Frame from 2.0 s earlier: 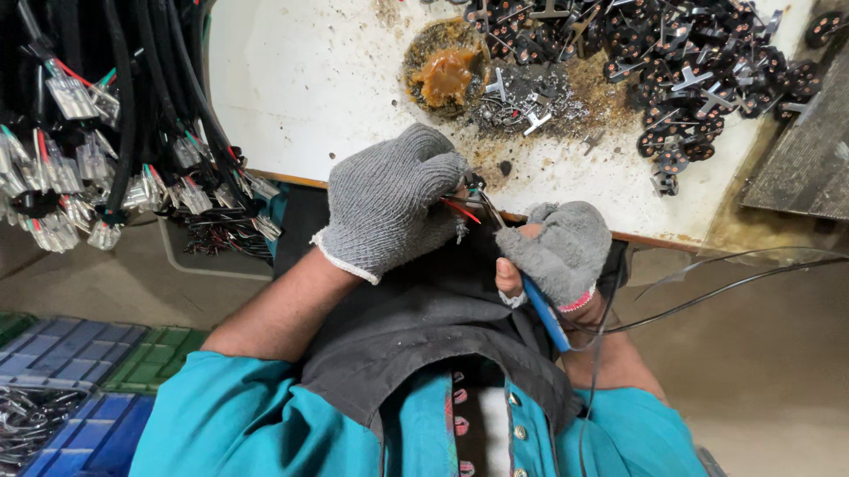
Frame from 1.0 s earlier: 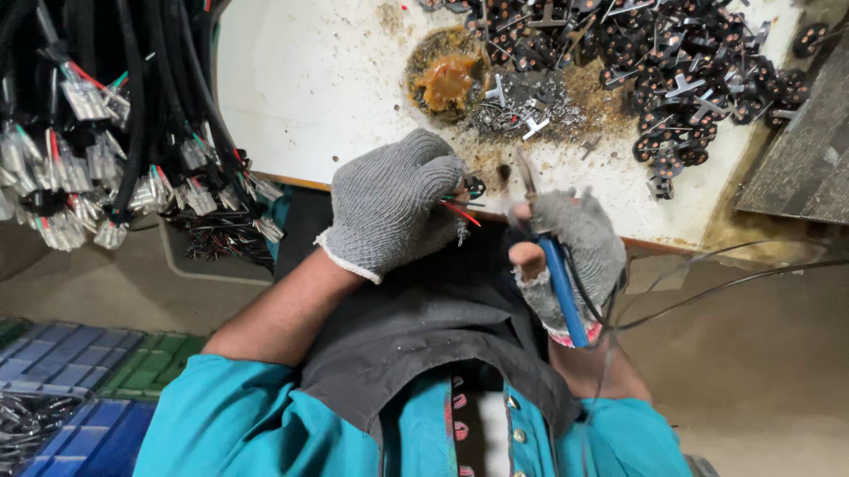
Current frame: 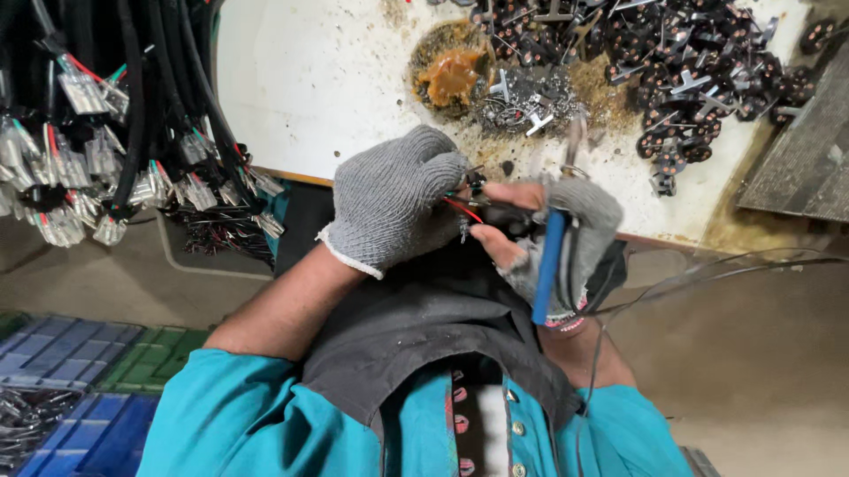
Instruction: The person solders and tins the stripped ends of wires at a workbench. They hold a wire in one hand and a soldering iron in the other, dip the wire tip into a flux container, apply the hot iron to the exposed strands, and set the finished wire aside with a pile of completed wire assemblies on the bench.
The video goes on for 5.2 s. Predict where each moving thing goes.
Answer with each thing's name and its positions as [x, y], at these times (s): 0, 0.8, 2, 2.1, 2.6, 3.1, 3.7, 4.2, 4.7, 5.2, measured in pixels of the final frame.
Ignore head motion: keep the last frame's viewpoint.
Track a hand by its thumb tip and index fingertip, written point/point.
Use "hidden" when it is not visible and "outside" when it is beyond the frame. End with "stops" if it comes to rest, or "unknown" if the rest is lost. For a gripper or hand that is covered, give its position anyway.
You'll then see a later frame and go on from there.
blue-handled soldering iron: [558, 219] [551, 224] [563, 231] [562, 231] [579, 245] [566, 207] [563, 208] [560, 207] [565, 221] [558, 228]
black cable with red and green wires and round contact disc: [452, 201] [458, 208] [464, 214] [462, 214] [436, 216] [356, 77] [355, 76] [356, 72] [348, 92] [437, 221]
left hand: [463, 210]/[459, 179] [445, 222]/[457, 192] [463, 242]/[468, 222] [464, 240]/[462, 223] [451, 228]/[431, 236] [391, 92]/[367, 87] [386, 86]/[364, 87] [385, 81]/[366, 78] [381, 122]/[365, 123] [453, 249]/[444, 237]
right hand: [478, 227]/[532, 191] [487, 227]/[551, 197] [491, 227]/[502, 221] [490, 225]/[504, 222] [503, 227]/[513, 222] [515, 179]/[522, 170] [509, 177]/[525, 178] [510, 181]/[521, 175] [512, 223]/[524, 204] [470, 218]/[500, 189]

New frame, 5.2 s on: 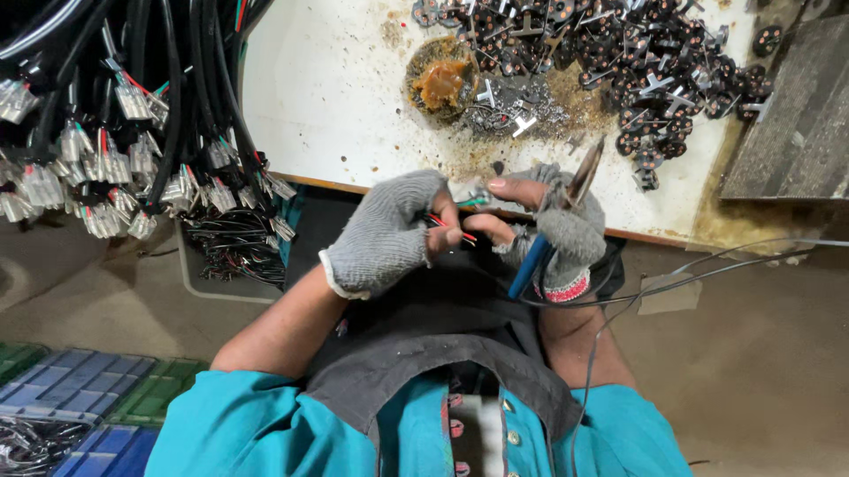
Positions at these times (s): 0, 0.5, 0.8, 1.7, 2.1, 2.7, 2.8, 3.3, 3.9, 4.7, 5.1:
blue-handled soldering iron: [553, 223] [510, 194] [517, 198] [522, 245] [521, 262] [517, 263] [522, 262] [529, 263] [514, 270] [586, 194] [595, 80]
black cable with red and green wires and round contact disc: [439, 219] [441, 188] [441, 189] [441, 192] [446, 190] [450, 191] stops
left hand: [455, 244]/[446, 234] [443, 204]/[433, 192] [445, 198]/[435, 185] [448, 191]/[438, 184] [452, 198]/[446, 179] [453, 195]/[450, 172] [454, 193]/[451, 171] [455, 198]/[452, 170] [456, 200]/[455, 168] [454, 189]/[449, 171] [454, 186]/[451, 165]
right hand: [470, 217]/[497, 188] [466, 190]/[477, 168] [464, 200]/[481, 170] [486, 253]/[502, 208] [493, 250]/[497, 227] [493, 255]/[494, 230] [494, 254]/[495, 229] [502, 250]/[502, 228] [493, 262]/[495, 255] [543, 210]/[574, 156] [551, 63]/[607, 24]

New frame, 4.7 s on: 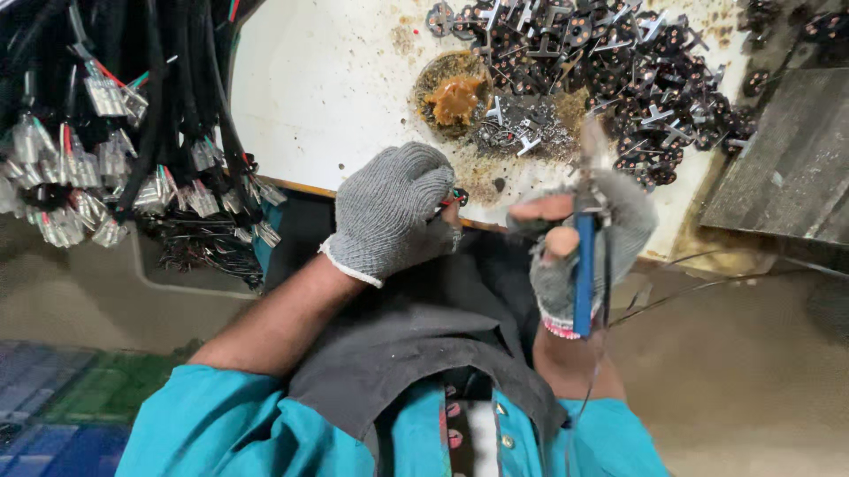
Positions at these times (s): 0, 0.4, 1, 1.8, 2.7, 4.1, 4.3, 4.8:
blue-handled soldering iron: [586, 225] [599, 111] [544, 221] [540, 199] [519, 227] [545, 270] [521, 273] [506, 280]
round black contact disc with metal tab: hidden hidden [495, 182] [497, 168] [499, 175] [453, 201] [466, 209] [468, 205]
left hand: [450, 204]/[447, 186] [451, 201]/[449, 180] [450, 204]/[445, 187] [449, 205]/[446, 190] [431, 220]/[434, 190] [446, 215]/[452, 186] [452, 214]/[468, 192] [455, 203]/[478, 188]
right hand: [547, 239]/[575, 185] [555, 87]/[618, 61] [498, 203]/[527, 177] [501, 185]/[529, 170] [492, 200]/[489, 198] [523, 278]/[520, 244] [491, 271]/[501, 256] [479, 280]/[499, 274]

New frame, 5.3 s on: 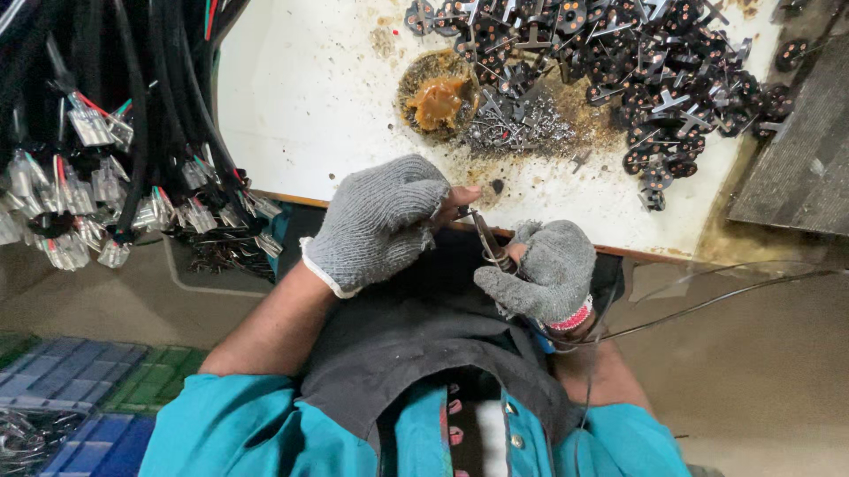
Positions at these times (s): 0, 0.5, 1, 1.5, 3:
blue-handled soldering iron: [512, 281] [507, 278] [521, 285] [516, 274] [488, 229]
round black contact disc with metal tab: [463, 212] [462, 211] [460, 199] [446, 192] [440, 182]
left hand: [449, 213]/[468, 200] [437, 228]/[471, 193] [448, 207]/[451, 199] [444, 199]/[446, 180] [434, 199]/[429, 186]
right hand: [480, 282]/[503, 273] [472, 272]/[503, 270] [485, 284]/[495, 268] [488, 260]/[496, 242] [469, 226]/[477, 193]

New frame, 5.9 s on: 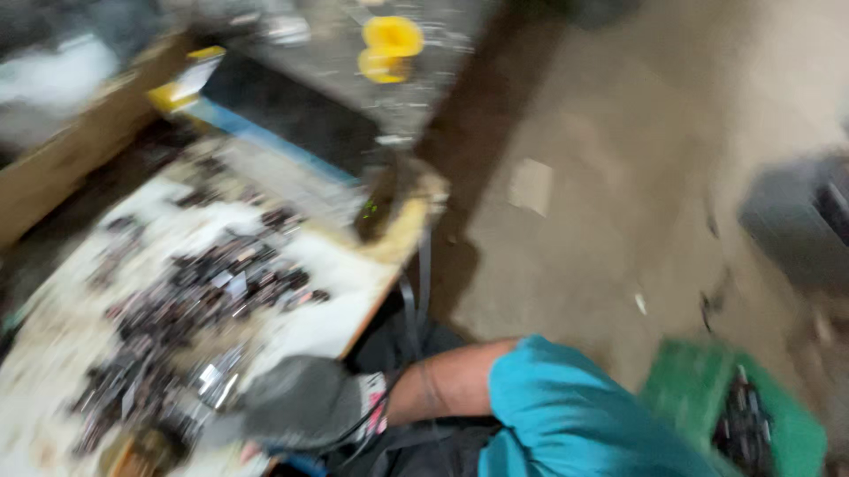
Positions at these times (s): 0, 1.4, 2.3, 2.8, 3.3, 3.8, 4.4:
blue-handled soldering iron: [272, 450] [350, 444] [291, 400] [288, 399] [291, 398] [292, 399] [332, 377]
round black contact disc with metal tab: hidden [250, 443] [243, 448] [231, 454] [222, 461] stops
right hand: [246, 453]/[255, 411] [343, 463]/[323, 455] [266, 447]/[264, 413] [266, 443]/[252, 421] [270, 442]/[271, 422] [267, 442]/[267, 423] [308, 447]/[305, 431]

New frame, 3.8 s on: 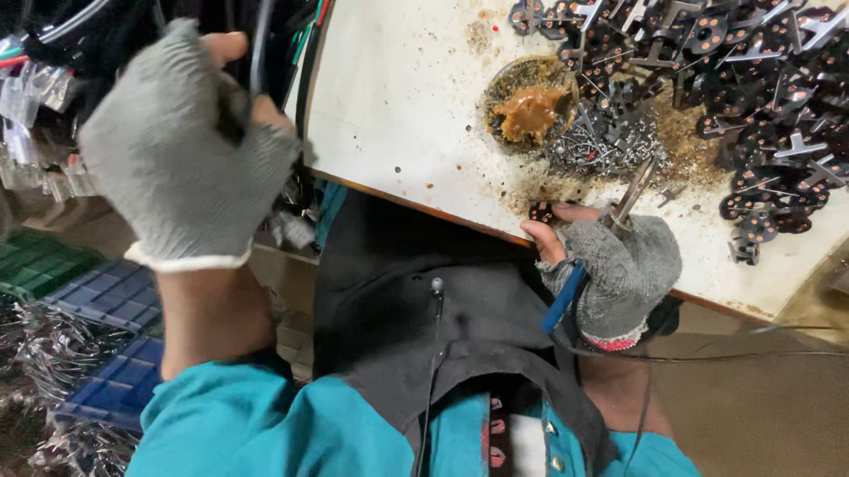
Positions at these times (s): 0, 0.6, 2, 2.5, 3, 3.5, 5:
blue-handled soldering iron: [594, 249] [654, 311] [621, 298] [625, 275] [621, 273] [617, 274] [633, 298]
black cable with red and green wires: [257, 66] [450, 290] [477, 301] [485, 264] [480, 256] [483, 253] [489, 231]
left hand: [272, 121]/[245, 65] [407, 305]/[431, 275] [494, 338]/[491, 295] [513, 274]/[504, 257] [517, 270]/[508, 258] [513, 264]/[501, 255] [510, 234]/[500, 224]
right hand: [529, 221]/[560, 226] [559, 291]/[566, 276] [539, 292]/[542, 285] [535, 272]/[545, 263] [536, 272]/[542, 258] [535, 265]/[544, 256] [575, 320]/[577, 255]

